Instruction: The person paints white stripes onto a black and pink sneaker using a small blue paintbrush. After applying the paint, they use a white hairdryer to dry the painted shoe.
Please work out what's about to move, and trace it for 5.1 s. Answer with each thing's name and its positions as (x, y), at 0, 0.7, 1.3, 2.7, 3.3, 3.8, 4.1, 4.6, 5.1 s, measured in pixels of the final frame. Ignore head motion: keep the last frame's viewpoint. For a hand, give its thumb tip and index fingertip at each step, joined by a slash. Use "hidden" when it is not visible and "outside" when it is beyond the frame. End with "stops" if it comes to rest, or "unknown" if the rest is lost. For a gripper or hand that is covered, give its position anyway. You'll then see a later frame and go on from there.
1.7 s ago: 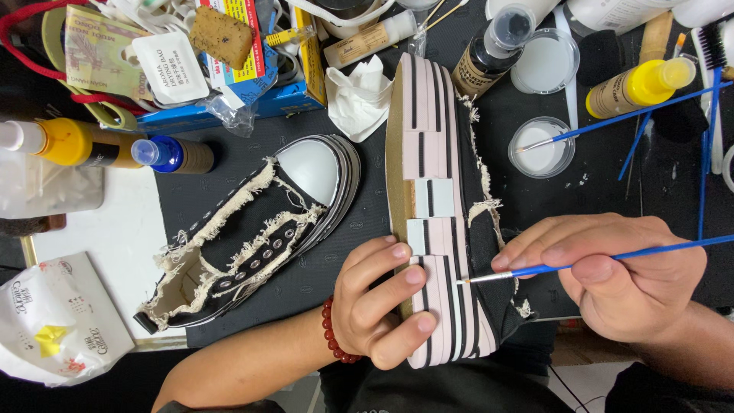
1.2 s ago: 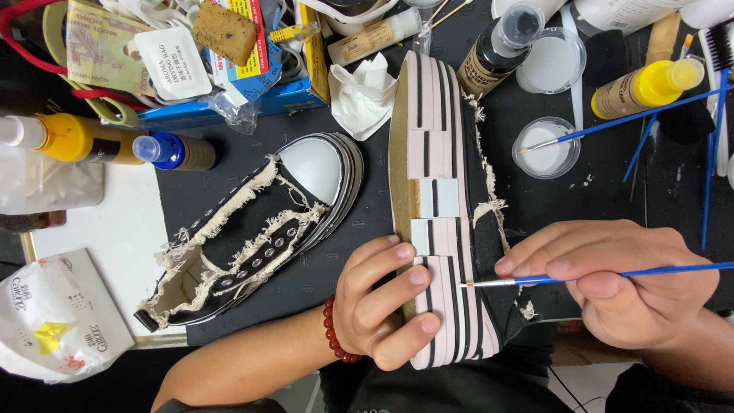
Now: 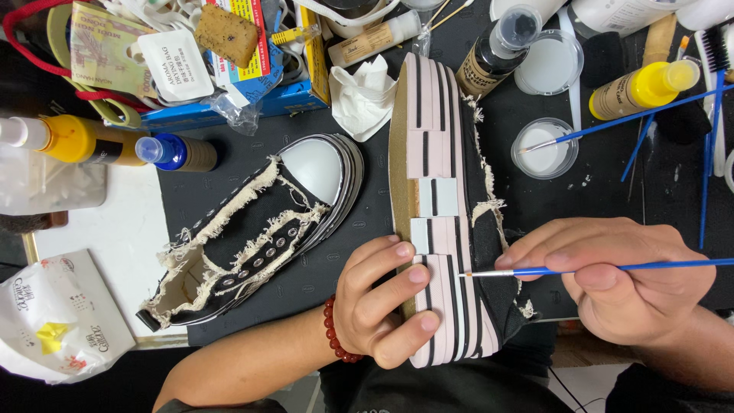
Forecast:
small blue paintbrush: (611, 268) (610, 286) (611, 278) (610, 274) stops
right hand: (576, 261)/(550, 255) (584, 292)/(547, 271) (586, 279)/(552, 265) (578, 267)/(556, 255) (575, 256)/(551, 255) (573, 261)/(548, 253) (575, 259)/(536, 244) (573, 261)/(549, 256) (574, 256)/(541, 250)

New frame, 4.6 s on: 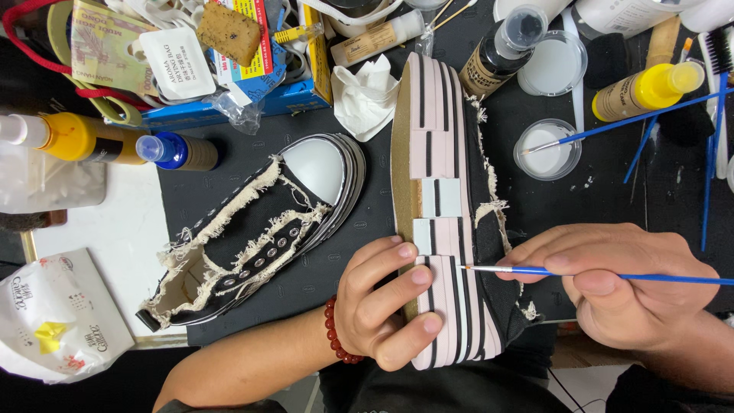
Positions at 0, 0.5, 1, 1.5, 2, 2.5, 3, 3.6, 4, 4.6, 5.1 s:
black sneaker with pink striped sole: (450, 213) (451, 213) (451, 215) (450, 215) (450, 215) (448, 215) (450, 228) (449, 231) (458, 223) (450, 217) (450, 218)
small blue paintbrush: (614, 275) (614, 272) (614, 267) (612, 272) (612, 267) (610, 266) outside (629, 137) (695, 171) (620, 240) (617, 245)
left hand: (446, 307)/(433, 317) (446, 307)/(436, 316) (446, 308)/(436, 318) (448, 309)/(435, 316) (445, 307)/(434, 316) (445, 309)/(434, 316) (443, 322)/(427, 320) (442, 323)/(427, 322) (442, 305)/(434, 315) stops
right hand: (578, 263)/(552, 258) (579, 258)/(545, 252) (583, 253)/(544, 248) (574, 254)/(542, 252) (578, 253)/(537, 246) (584, 254)/(546, 240) outside/(703, 149) (570, 151)/(575, 150) (696, 162)/(646, 171) (583, 241)/(544, 237) (581, 244)/(545, 236)

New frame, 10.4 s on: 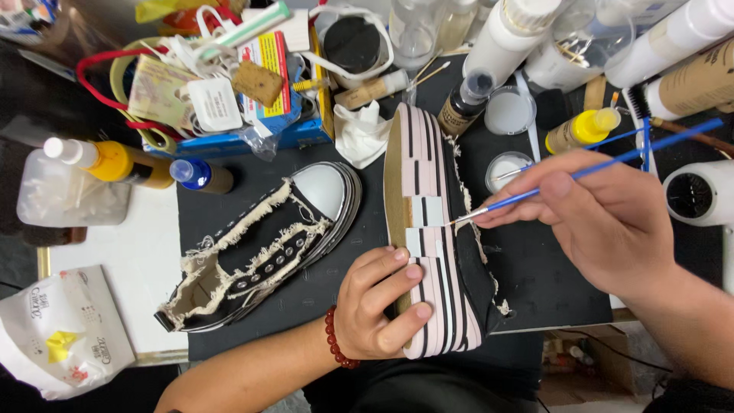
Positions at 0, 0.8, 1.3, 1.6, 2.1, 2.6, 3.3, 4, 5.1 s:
black sneaker with pink striped sole: (442, 233) (433, 238) (434, 239) (434, 239) (434, 238) (434, 238) (433, 237) (432, 237) (427, 250)
small blue paintbrush: (583, 173) (559, 232) (554, 239) (554, 240) (554, 235) (556, 231) (558, 233) (561, 233) (557, 163)
left hand: (437, 317)/(426, 305) (428, 316)/(428, 324) (431, 325)/(428, 329) (429, 322)/(429, 329) (429, 321)/(429, 327) (429, 319)/(429, 325) (430, 316)/(428, 324) (431, 314)/(427, 322) (428, 332)/(409, 318)
right hand: (557, 181)/(517, 190) (555, 237)/(522, 233) (547, 244)/(519, 233) (546, 241)/(516, 236) (546, 235)/(520, 226) (545, 235)/(515, 226) (547, 233)/(516, 224) (545, 231)/(511, 235) (541, 175)/(543, 165)

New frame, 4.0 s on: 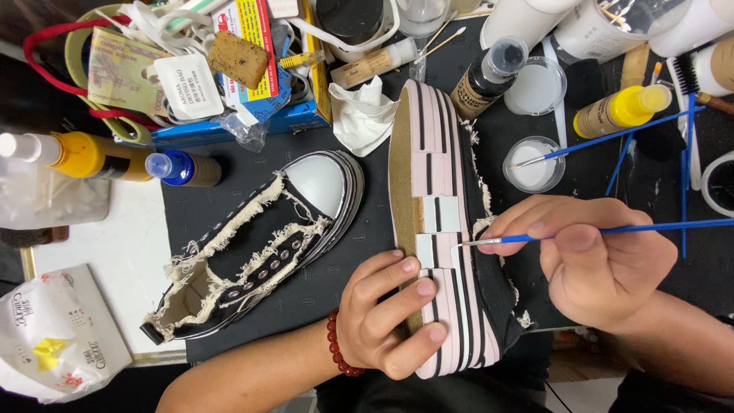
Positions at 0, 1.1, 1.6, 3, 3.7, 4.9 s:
black sneaker with pink striped sole: (444, 231) (438, 245) (441, 244) (447, 230) stops
small blue paintbrush: (600, 232) (590, 143) (602, 136) (597, 223) (600, 222) (602, 228)
left hand: (442, 314)/(439, 328) (438, 332)/(419, 322) (439, 335)/(422, 324) (445, 313)/(436, 315) stops
right hand: (581, 230)/(537, 231) (571, 158)/(573, 146) (548, 169)/(547, 159) (554, 228)/(521, 226) (553, 225)/(523, 222) (560, 224)/(525, 229)

